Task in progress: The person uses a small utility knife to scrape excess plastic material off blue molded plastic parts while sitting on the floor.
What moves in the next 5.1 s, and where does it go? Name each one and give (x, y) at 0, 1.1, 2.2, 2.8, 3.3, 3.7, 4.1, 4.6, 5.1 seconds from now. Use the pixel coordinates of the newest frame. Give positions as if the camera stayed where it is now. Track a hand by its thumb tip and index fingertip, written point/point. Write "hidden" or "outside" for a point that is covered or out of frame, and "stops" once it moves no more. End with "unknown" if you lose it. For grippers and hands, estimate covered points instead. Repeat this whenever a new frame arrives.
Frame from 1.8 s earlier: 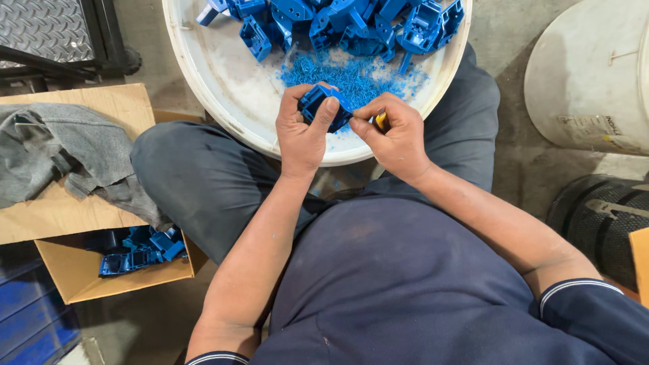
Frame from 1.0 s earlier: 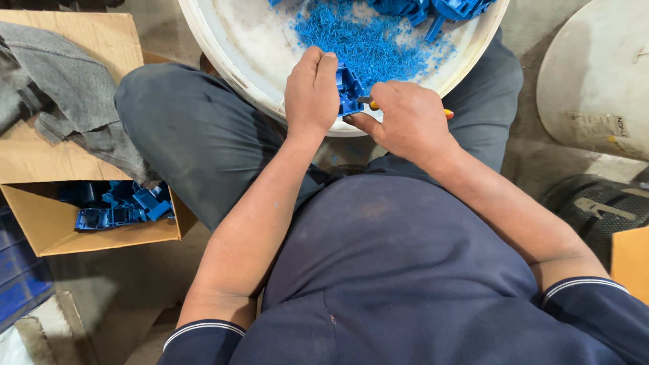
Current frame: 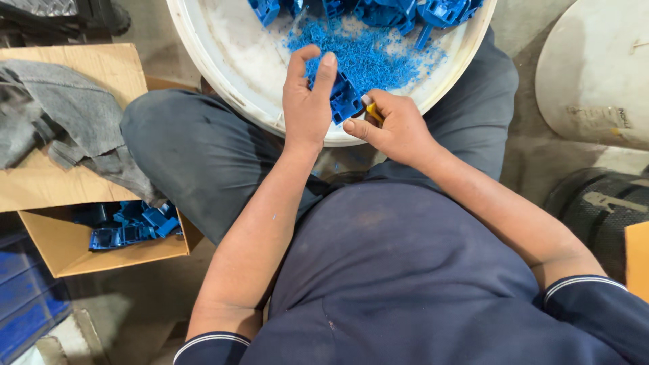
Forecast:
blue molded plastic part: (340, 95) (348, 105) (347, 102) (354, 105) (353, 108) (352, 110) (352, 102) stops
yellow utility knife: (373, 111) (379, 100) (371, 123) (388, 99) (384, 101) (379, 109) (390, 101) (399, 90) (380, 98)
left hand: (329, 61)/(326, 62) (345, 68)/(344, 77) (344, 66)/(338, 78) (339, 72)/(349, 84) (344, 74)/(351, 89) (347, 76)/(348, 98) (336, 68)/(343, 94) (338, 69)/(342, 97) (341, 70)/(344, 96)
right hand: (347, 124)/(367, 114) (345, 142)/(372, 102) (342, 132)/(377, 129) (359, 118)/(377, 100) (355, 123)/(379, 106) (354, 122)/(382, 121) (359, 121)/(380, 108) (379, 92)/(384, 92) (350, 121)/(375, 96)

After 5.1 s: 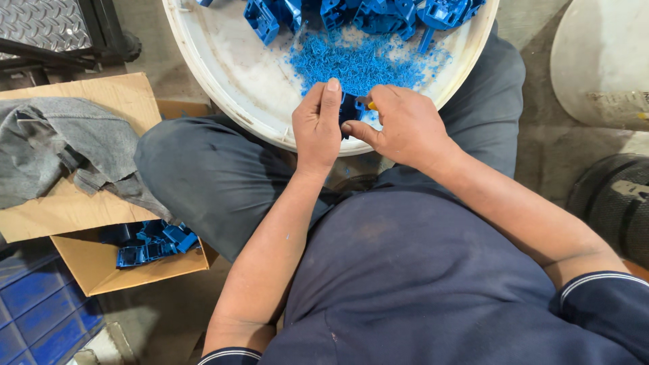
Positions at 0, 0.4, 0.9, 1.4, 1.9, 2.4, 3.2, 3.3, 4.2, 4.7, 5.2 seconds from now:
blue molded plastic part: (349, 112) (352, 109) (335, 111) (344, 109) (343, 107) (346, 106) (346, 120) (346, 121) (329, 131) (342, 113) (342, 111)
yellow utility knife: (373, 105) (372, 112) (379, 109) (376, 110) (374, 116) (380, 105) (371, 111) (371, 111) (391, 127) (364, 123) (364, 117)
left hand: (331, 84)/(338, 108) (336, 83)/(339, 109) (336, 86)/(337, 101) (351, 106)/(338, 96) (352, 105)/(340, 96) (346, 94)/(341, 94) (344, 87)/(345, 104) (344, 86)/(346, 103) (320, 101)/(322, 111) (338, 82)/(338, 100) (339, 78)/(340, 99)
right hand: (346, 131)/(369, 104) (346, 131)/(372, 114) (353, 127)/(372, 115) (347, 127)/(373, 118) (347, 126)/(379, 126) (352, 124)/(374, 113) (344, 162)/(369, 112) (344, 161)/(371, 114) (336, 167)/(358, 137) (338, 151)/(360, 121) (338, 150)/(364, 119)

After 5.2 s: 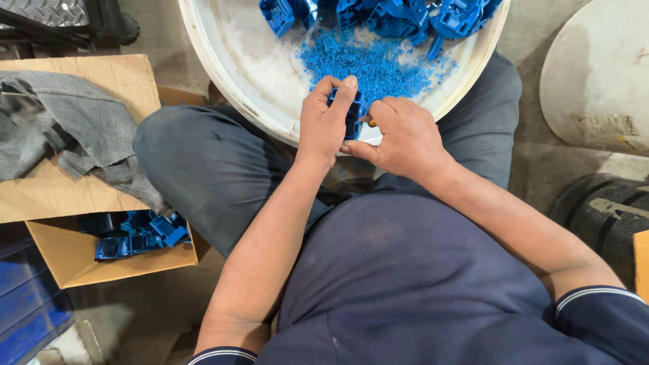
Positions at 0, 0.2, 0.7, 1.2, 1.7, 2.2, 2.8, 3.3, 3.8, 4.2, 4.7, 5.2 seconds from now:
blue molded plastic part: (351, 114) (352, 115) (353, 113) (348, 113) (351, 109) (338, 109) (354, 99) (342, 101) (334, 111) (334, 112) (330, 121) (325, 111)
yellow utility knife: (373, 122) (374, 120) (372, 127) (376, 133) (379, 126) (365, 126) (382, 115) (368, 114) (365, 130) (385, 131) (383, 147) (384, 152)
left hand: (352, 80)/(350, 102) (352, 81)/(351, 102) (350, 78)/(351, 99) (328, 77)/(334, 93) (324, 90)/(342, 91) (332, 92)/(324, 86) (348, 87)/(338, 87) (330, 93)/(327, 88) (323, 94)/(315, 90) (338, 107)/(318, 86) (330, 101)/(317, 89) (326, 92)/(314, 83)
right hand: (344, 152)/(373, 123) (344, 153)/(373, 121) (344, 150)/(375, 130) (351, 141)/(381, 140) (355, 135)/(368, 126) (352, 131)/(364, 135) (358, 125)/(379, 125) (346, 125)/(369, 132) (354, 137)/(360, 141) (376, 138)/(375, 118) (383, 153)/(375, 136) (381, 161)/(369, 144)

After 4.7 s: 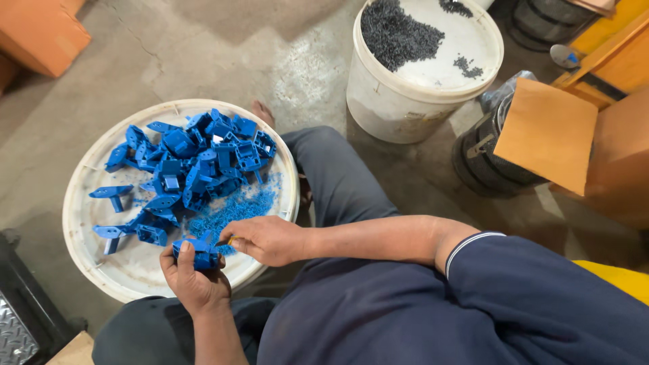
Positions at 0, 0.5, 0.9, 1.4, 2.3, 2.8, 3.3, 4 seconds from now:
blue molded plastic part: (200, 254) (195, 250) (196, 251) (195, 253) (204, 244) (202, 249) (184, 237) (192, 221)
yellow utility knife: (233, 242) (238, 244) (238, 246) (240, 242) (243, 229) (230, 230) (211, 211) (219, 209)
left hand: (185, 245)/(175, 244) (182, 241)/(173, 242) (182, 241)/(174, 242) (183, 241)/(174, 241) (192, 233)/(186, 232) (187, 236)/(189, 234) (173, 218)/(176, 227) (169, 213)/(175, 212)
right hand: (234, 246)/(223, 241) (237, 252)/(224, 248) (237, 255)/(225, 251) (239, 250)/(227, 245) (240, 237)/(227, 234) (235, 234)/(216, 232) (203, 227)/(200, 212) (209, 242)/(209, 210)

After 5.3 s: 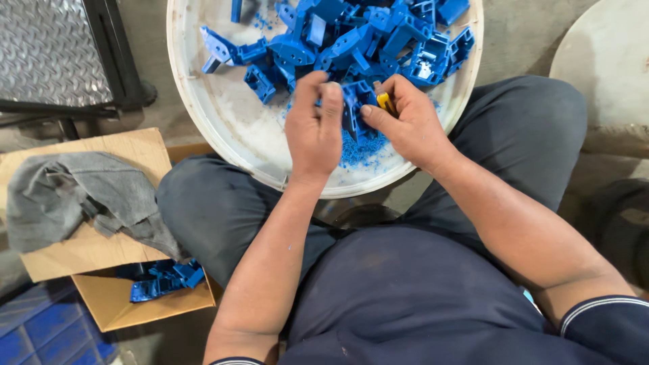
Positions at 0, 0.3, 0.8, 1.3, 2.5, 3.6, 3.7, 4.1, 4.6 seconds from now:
blue molded plastic part: (356, 106) (351, 106) (319, 110) (334, 116) (328, 112) (334, 109) (334, 109) (329, 112) (334, 114)
yellow utility knife: (385, 102) (379, 114) (365, 124) (354, 136) (356, 122) (361, 118) (361, 118) (360, 126) (356, 132)
left hand: (330, 89)/(331, 84) (328, 86)/(343, 101) (307, 85)/(302, 96) (323, 94)/(316, 105) (313, 88)/(306, 104) (325, 87)/(322, 78) (322, 86)/(322, 79) (319, 87)/(316, 96) (324, 94)/(319, 103)
right hand: (363, 110)/(375, 103) (358, 109)/(362, 107) (366, 129)/(356, 121) (356, 142)/(356, 144) (362, 136)/(355, 116) (365, 126)/(354, 124) (365, 125)/(353, 126) (363, 138)/(360, 133) (360, 144)/(360, 137)

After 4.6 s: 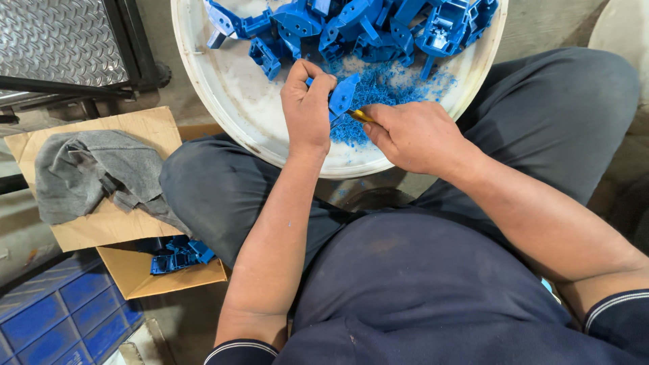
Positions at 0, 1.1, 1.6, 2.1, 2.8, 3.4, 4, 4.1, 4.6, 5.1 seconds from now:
blue molded plastic part: (340, 97) (341, 100) (338, 99) (337, 100) (347, 105) (330, 104) (337, 112) (337, 112) (338, 102) (338, 104)
yellow utility knife: (362, 116) (363, 117) (364, 118) (376, 119) (376, 101) (366, 116) (361, 121) (360, 122) (361, 111) (361, 107)
left hand: (330, 77)/(323, 86) (327, 79)/(324, 87) (326, 77)/(322, 84) (325, 79)/(319, 85) (324, 92)/(329, 83) (355, 138)/(340, 88) (360, 143)/(351, 100) (361, 140)/(351, 99) (369, 126)/(350, 93) (373, 116)/(348, 90)
right hand: (366, 128)/(366, 120) (367, 131)/(360, 117) (364, 132)/(360, 118) (373, 130)/(387, 130) (367, 109)/(368, 114) (370, 120)/(363, 109) (365, 130)/(368, 113) (368, 130)/(367, 114) (372, 121)/(366, 106) (374, 118)/(365, 100)

